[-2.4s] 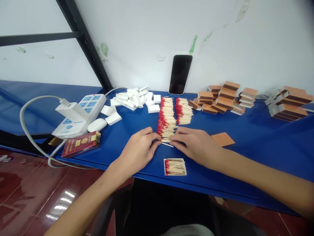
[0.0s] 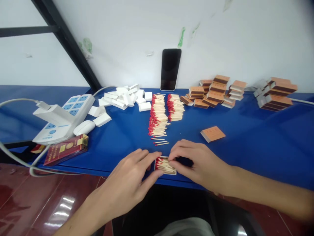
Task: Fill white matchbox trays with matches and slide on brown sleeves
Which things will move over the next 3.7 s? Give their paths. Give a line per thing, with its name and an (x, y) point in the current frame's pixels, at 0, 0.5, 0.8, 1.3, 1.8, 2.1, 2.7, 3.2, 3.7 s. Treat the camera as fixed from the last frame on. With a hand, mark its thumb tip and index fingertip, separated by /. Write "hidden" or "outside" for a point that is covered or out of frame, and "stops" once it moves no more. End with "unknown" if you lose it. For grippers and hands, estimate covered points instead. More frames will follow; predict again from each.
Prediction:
small bunch of red-tipped matches: hidden hidden hidden hidden (160, 142) (161, 142) (158, 151) (154, 151) (169, 161)
left hand: (160, 173)/(161, 154) (162, 159)/(163, 166) (160, 158)/(164, 161) (152, 148)/(158, 145) (158, 144)/(158, 138) (156, 143)/(156, 143) (152, 150)/(150, 152) (146, 155)/(146, 155) (161, 162)/(159, 168)
right hand: (173, 161)/(170, 165) (167, 158)/(167, 163) (175, 158)/(173, 165) (174, 159)/(170, 165) (170, 141)/(166, 142) (167, 137)/(165, 140) (166, 139)/(167, 144) (162, 140)/(163, 143) (162, 136)/(164, 141)

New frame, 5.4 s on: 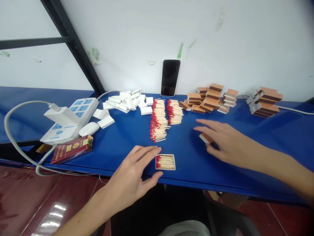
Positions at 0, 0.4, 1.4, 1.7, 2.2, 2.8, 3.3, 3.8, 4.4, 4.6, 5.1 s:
brown matchbox sleeve: (207, 138) (217, 151) (189, 156) (186, 154) (182, 177) (271, 102) hidden hidden hidden hidden hidden
white matchbox tray: (106, 122) (106, 122) (106, 122) (106, 122) (106, 122) (107, 113) (164, 159) (160, 162) stops
brown matchbox sleeve: (231, 93) (231, 93) (231, 93) (231, 93) (231, 93) (231, 93) (232, 93) (205, 141) (206, 139) stops
small bunch of red-tipped matches: hidden hidden hidden hidden hidden hidden hidden hidden hidden (158, 142) (165, 147)
left hand: (158, 171)/(162, 151) (162, 168)/(164, 151) (165, 169)/(167, 157) (168, 170)/(171, 157) (174, 195)/(177, 154) (117, 122)/(119, 116) (158, 162)/(165, 147) (139, 154)/(152, 158) (153, 142)/(153, 140) (153, 140)/(153, 140) (153, 145)/(157, 146)
right hand: (204, 144)/(193, 133) (215, 159)/(202, 145) (189, 166)/(181, 152) (187, 164)/(177, 146) (186, 187)/(174, 174) (276, 109)/(270, 106) (233, 95)/(232, 85) (210, 146)/(202, 133) (164, 140)/(165, 142) (166, 141)/(167, 143) (172, 145)/(174, 148)

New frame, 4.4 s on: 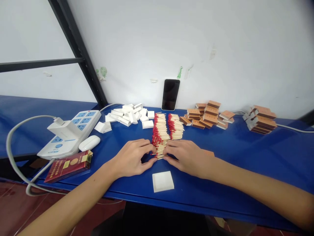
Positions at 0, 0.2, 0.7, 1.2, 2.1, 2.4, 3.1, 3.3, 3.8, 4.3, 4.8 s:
white matchbox tray: (163, 182) (163, 182) (163, 182) (163, 182) (163, 185) (163, 186) (163, 184) (162, 184) (163, 184) (164, 183) (166, 189)
small bunch of red-tipped matches: hidden (161, 158) (168, 164) (168, 160) (164, 189) hidden hidden hidden hidden hidden hidden
small bunch of red-tipped matches: hidden hidden hidden hidden hidden (165, 165) (164, 161) (167, 164) (164, 184) hidden hidden
left hand: (156, 158)/(155, 156) (155, 156)/(156, 156) (156, 161)/(159, 162) (163, 164)/(168, 155) (161, 194)/(162, 179) (157, 194)/(167, 187) (157, 193)/(167, 185) (159, 193)/(159, 182) (161, 190)/(161, 184) (161, 191)/(162, 189) (163, 196)/(163, 187)
right hand: (166, 156)/(168, 158) (168, 157)/(170, 159) (175, 162)/(176, 164) (175, 159)/(175, 161) (175, 172)/(175, 173) (173, 165)/(174, 167) (169, 161)/(170, 161) (173, 161)/(175, 164) (170, 171)/(170, 175) (171, 149)/(172, 150) (172, 158)/(173, 160)

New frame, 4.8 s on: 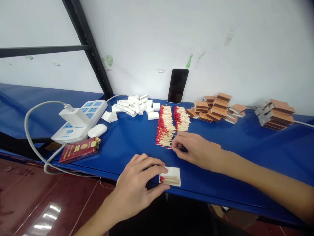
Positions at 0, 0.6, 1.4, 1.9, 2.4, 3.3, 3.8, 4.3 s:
small bunch of red-tipped matches: (172, 148) (169, 154) (168, 170) hidden hidden hidden hidden hidden
left hand: (167, 182)/(168, 174) (168, 184)/(167, 176) (167, 179)/(163, 165) (168, 181)/(162, 171) (168, 183)/(160, 176) stops
right hand: (176, 148)/(177, 151) (172, 152)/(176, 155) (185, 172)/(178, 175) (172, 165)/(176, 175) (173, 149)/(176, 157) (165, 147)/(165, 151) (164, 146)/(165, 151) (173, 155)/(174, 160)

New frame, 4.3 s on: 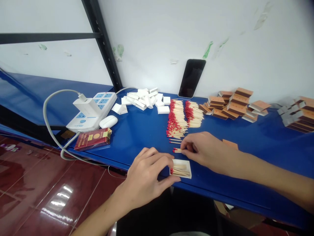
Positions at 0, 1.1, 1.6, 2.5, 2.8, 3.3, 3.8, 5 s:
small bunch of red-tipped matches: (178, 151) (178, 166) hidden hidden hidden hidden hidden hidden
small bunch of red-tipped matches: hidden hidden (186, 152) (174, 144) (174, 142) (180, 153) hidden hidden
left hand: (179, 178)/(172, 169) (179, 177)/(174, 163) (180, 178)/(177, 168) (180, 178)/(176, 163) (179, 178)/(169, 169) (179, 177)/(167, 168) (180, 177)/(179, 165) (180, 177)/(176, 163)
right hand: (184, 150)/(185, 155) (184, 170)/(189, 175) (193, 152)/(196, 157) (180, 143)/(183, 147) (180, 142)/(182, 146) (184, 156)/(191, 160) (184, 150)/(184, 154) (182, 147)/(187, 152)

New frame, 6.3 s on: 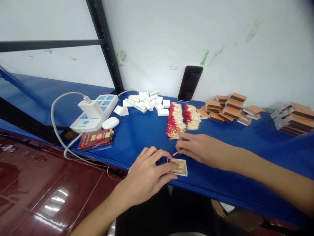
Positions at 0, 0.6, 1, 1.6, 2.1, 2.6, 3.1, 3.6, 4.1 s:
small bunch of red-tipped matches: hidden (173, 144) (179, 152) (180, 152) (176, 164) hidden hidden hidden hidden
left hand: (175, 176)/(178, 169) (175, 176)/(176, 156) (176, 180)/(172, 166) (175, 177)/(171, 161) (175, 176)/(172, 159) (175, 176)/(172, 160) (175, 176)/(172, 161) (176, 177)/(175, 168) (176, 177)/(175, 161)
right hand: (180, 150)/(181, 153) (177, 143)/(178, 146) (183, 152)/(188, 155) (186, 154)/(189, 158) (181, 165)/(185, 169) (178, 163)/(181, 169) (177, 163)/(178, 169) (182, 141)/(180, 143) (184, 145)/(184, 145)

